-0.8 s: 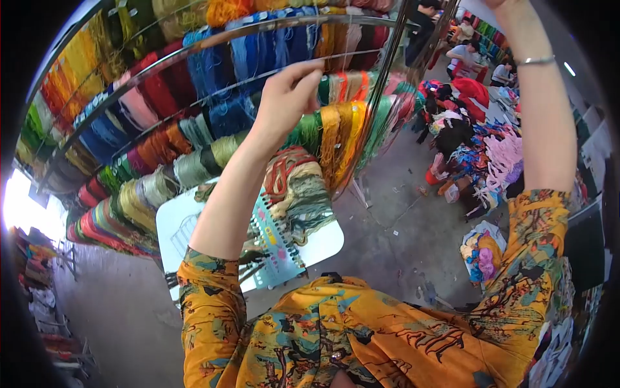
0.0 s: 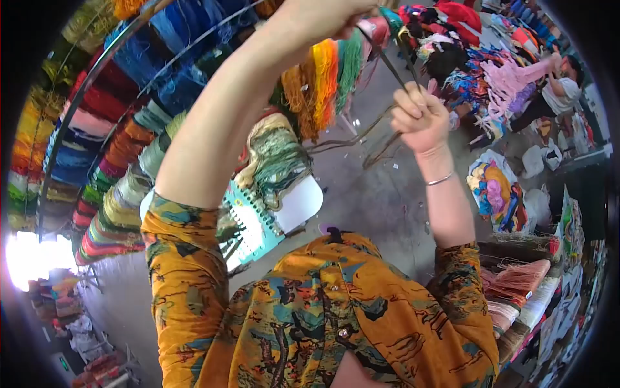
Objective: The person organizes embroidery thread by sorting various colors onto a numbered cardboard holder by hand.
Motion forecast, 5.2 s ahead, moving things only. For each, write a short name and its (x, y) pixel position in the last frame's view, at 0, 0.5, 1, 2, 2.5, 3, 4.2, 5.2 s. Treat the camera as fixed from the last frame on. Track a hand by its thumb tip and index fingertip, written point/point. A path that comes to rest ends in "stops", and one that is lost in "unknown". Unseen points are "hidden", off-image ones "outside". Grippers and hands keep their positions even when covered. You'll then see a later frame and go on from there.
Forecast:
dark olive-brown thread bundle: (386, 112) (352, 164) (261, 221) (271, 222) (271, 220) (256, 227) (202, 264) (226, 262)
teal thread holder card with threads: (248, 215) (248, 215) (248, 215) (236, 209) (237, 208) (236, 209) (234, 212) (236, 215)
left hand: (374, 3)/(370, 19) (278, 172)/(277, 170) (248, 225)/(251, 219) (242, 240)/(247, 235) (245, 239)/(249, 240) (229, 246)/(236, 247) (173, 286)/(170, 284) (231, 251)/(228, 249)
right hand: (423, 93)/(425, 109) (405, 122)/(402, 114) (254, 240)/(237, 213) (252, 232)/(251, 229) (251, 233)/(251, 228) (247, 237)/(252, 228) (240, 235)/(245, 227) (247, 229)/(245, 228)

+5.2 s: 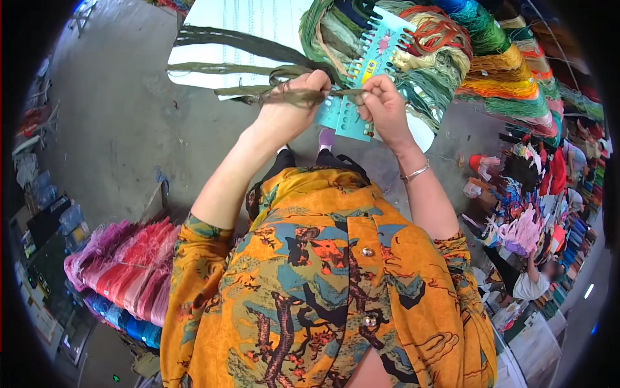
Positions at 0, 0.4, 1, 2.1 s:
dark olive-brown thread bundle: (295, 96) (243, 76) (251, 46) (262, 17)
long olive green thread bundle: (232, 69) (232, 69) (241, 64) (255, 20)
short olive thread bundle: (247, 91) (247, 91) (247, 91) (275, 44)
left hand: (319, 93)/(320, 88) (254, 84)/(252, 83) (239, 88)/(237, 58) outside
right hand: (363, 96)/(363, 93) (343, 106)/(351, 94) (335, 104)/(349, 88) (336, 101)/(347, 87)

